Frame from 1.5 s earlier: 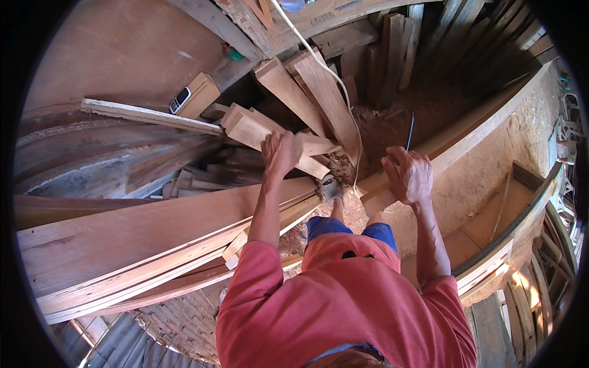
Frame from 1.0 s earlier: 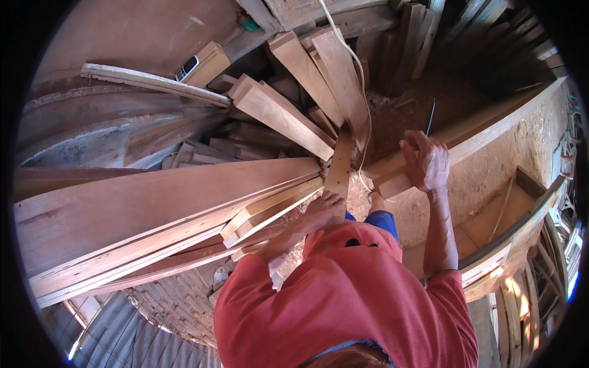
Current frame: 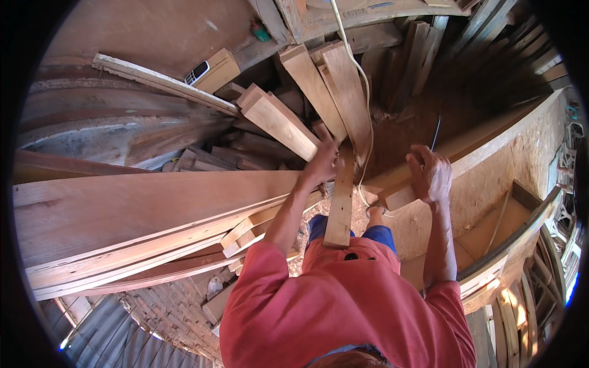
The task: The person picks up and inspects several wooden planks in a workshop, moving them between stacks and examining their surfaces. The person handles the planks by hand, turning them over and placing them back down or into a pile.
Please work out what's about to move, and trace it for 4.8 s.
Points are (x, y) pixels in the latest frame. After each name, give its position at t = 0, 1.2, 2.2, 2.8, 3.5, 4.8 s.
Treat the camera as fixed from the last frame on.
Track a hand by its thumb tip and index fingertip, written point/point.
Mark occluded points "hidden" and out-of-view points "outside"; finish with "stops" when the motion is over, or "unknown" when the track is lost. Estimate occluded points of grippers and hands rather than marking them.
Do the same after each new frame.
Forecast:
pale wooden plank with nail holes: (327, 138) (339, 162) (332, 155) (380, 132) (443, 134) (431, 218)
thin blue pen: (435, 133) (433, 135) (433, 133) (432, 127) (430, 117) hidden
left hand: (342, 164)/(335, 138) (339, 202)/(341, 179) (322, 166)/(323, 137) unknown
right hand: (411, 157)/(416, 149) (408, 159)/(413, 151) (408, 155)/(414, 146) (359, 168)/(364, 147) (475, 142)/(441, 117) (477, 207)/(471, 193)

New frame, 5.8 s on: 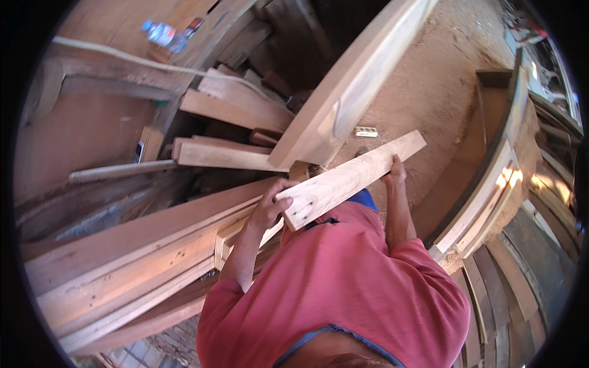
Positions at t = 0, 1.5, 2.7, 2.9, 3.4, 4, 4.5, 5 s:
wooden plank with dark knots: (299, 172) (303, 193) (303, 182) (297, 182) (284, 189) (279, 190) (288, 194) (284, 164)
pale wooden plank with nail holes: (354, 178) (368, 188) (359, 184) (357, 184) (349, 183) stops
thin blue pen: hidden hidden (358, 151) (351, 154) (303, 175) (295, 177) (295, 172) hidden
left hand: (291, 203)/(298, 187) (306, 212)/(297, 201) (306, 191)/(305, 191) (294, 190)/(303, 192) (289, 194)/(297, 191) (302, 201)/(305, 192) (270, 190)/(285, 175) (247, 175)/(254, 161)
right hand: (392, 153)/(381, 150) (364, 178)/(372, 183) (352, 174)/(359, 173) (346, 176)/(352, 176) (297, 212)/(300, 188) (297, 217)/(297, 192) (301, 225)/(296, 207) (415, 153)/(405, 137)

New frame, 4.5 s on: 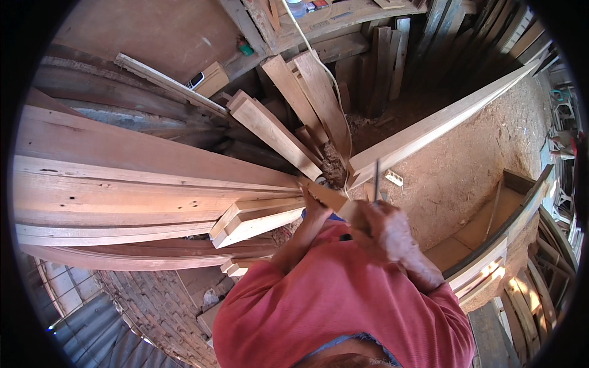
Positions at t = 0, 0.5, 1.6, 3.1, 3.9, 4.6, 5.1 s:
wooden plank with dark knots: (329, 198) (372, 175) (342, 126) (267, 180) (272, 148) (274, 131) (274, 131)
thin blue pen: (376, 181) hidden hidden (270, 152) (400, 105) (401, 106) (405, 107)
left hand: (300, 186)/(320, 180) (311, 162)/(321, 153) (337, 143)/(331, 119) (274, 181)/(285, 164) (253, 145)/(276, 139) (286, 99)/(268, 89) (282, 76)/(266, 63)
right hand: (358, 230)/(361, 212) (478, 208)/(468, 195) (466, 179)/(455, 175) (283, 188)/(282, 173) (382, 125)/(385, 122) stops

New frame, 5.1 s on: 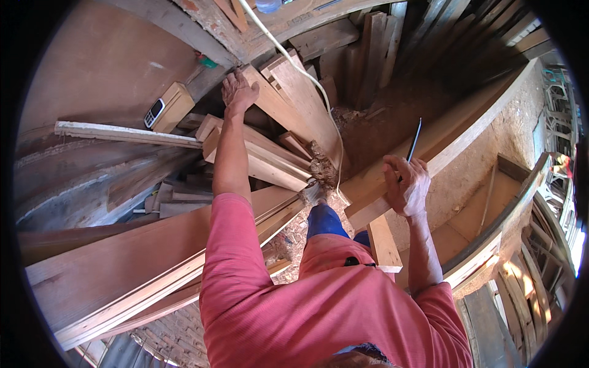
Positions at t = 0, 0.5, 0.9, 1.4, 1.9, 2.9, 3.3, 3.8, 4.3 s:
thick wooden plank with small holes: (276, 106) (278, 123) (284, 125) (289, 144) (314, 188) (316, 231) outside (457, 252) (466, 257)
thin blue pen: (414, 141) (414, 140) (414, 139) (413, 138) (415, 138) (431, 149) (451, 152) (481, 157) hidden
left hand: (257, 85)/(236, 70) (255, 101)/(241, 94) (258, 105)/(245, 97) (267, 134)/(256, 123) (317, 223)/(324, 200) (312, 215)/(315, 196) (350, 277)/(231, 114) (290, 216)/(290, 210) (274, 225)/(271, 225)
right hand: (387, 167)/(389, 161) (387, 166)/(389, 159) (386, 166)/(388, 159) (386, 164)/(388, 159) (388, 163)/(388, 158) (380, 181)/(391, 155) (332, 238)/(332, 196) (510, 201)/(496, 174) (498, 181)/(497, 161)

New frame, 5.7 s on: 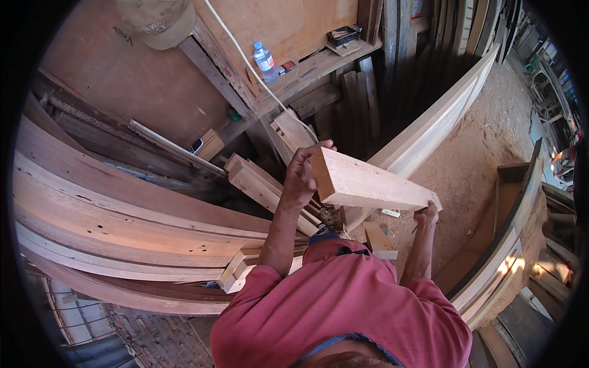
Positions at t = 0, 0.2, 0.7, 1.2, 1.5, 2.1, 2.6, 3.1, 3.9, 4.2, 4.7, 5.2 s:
pale wooden plank with nail holes: (379, 240) (379, 240) (379, 240) (379, 240) (379, 240) (379, 240) (375, 248) (384, 228) (396, 212) (393, 212) (385, 214) (383, 211)
thick wooden plank with small holes: (373, 185) (372, 187) (377, 212) (406, 228) (413, 227) (431, 208) (425, 252) (398, 263) (393, 253) (395, 252) (399, 251) (403, 253)
left hand: (310, 186)/(318, 147) (319, 186)/(332, 143) (342, 220)/(358, 176) (388, 271)/(398, 246) (389, 271)/(399, 253) (388, 226)/(390, 218) (374, 270)/(378, 252) (380, 240)/(383, 225) (378, 206)/(373, 202) (367, 201)/(360, 197) (354, 211)/(335, 204) (342, 206)/(327, 202)
right hand: (430, 199)/(424, 196) (422, 204)/(418, 202) (422, 211)/(416, 206) (413, 212)/(406, 210) (419, 216)/(412, 215) (451, 208)/(447, 200) (440, 238)/(433, 235) (411, 252)/(407, 253) (397, 254)/(394, 257) (399, 253)/(396, 255) (401, 252)/(400, 256) (405, 256)/(405, 260)

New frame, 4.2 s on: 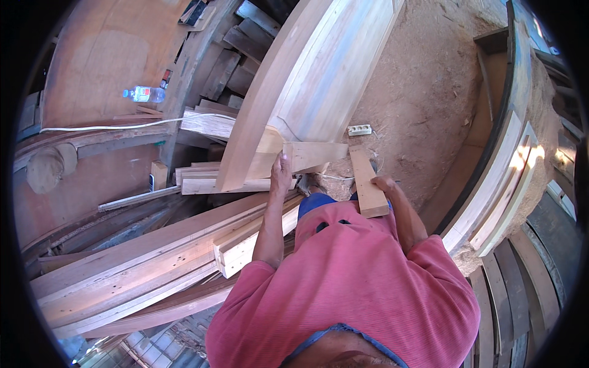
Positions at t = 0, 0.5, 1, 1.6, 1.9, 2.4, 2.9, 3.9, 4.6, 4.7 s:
pale wooden plank with nail holes: (315, 155) (309, 160) (306, 157) (286, 165) stops
thick wooden plank with small holes: (367, 180) (369, 180) (373, 181) (386, 188) (382, 187) (387, 189) (387, 156) (311, 188) (352, 178) (354, 176)
thin blue pen: hidden (395, 178) (399, 179) hidden hidden hidden (424, 235) (396, 211) hidden hidden
left hand: (285, 154)/(285, 149) (284, 166)/(266, 167) (272, 167)/(261, 168) (273, 186)/(273, 188) (257, 197)/(258, 197) (332, 190)/(337, 175) (373, 126)/(394, 130) (192, 119)/(197, 99) (316, 160)/(341, 140) (320, 162)/(342, 141)
right hand: (371, 180)/(371, 183) (371, 180)/(374, 183) (375, 185)/(379, 187) (391, 189)/(392, 196) (388, 184)/(386, 189) (392, 210)/(387, 209) (381, 244)/(397, 229) (376, 232)/(379, 226) (388, 219)/(384, 219) (390, 220)/(385, 220)

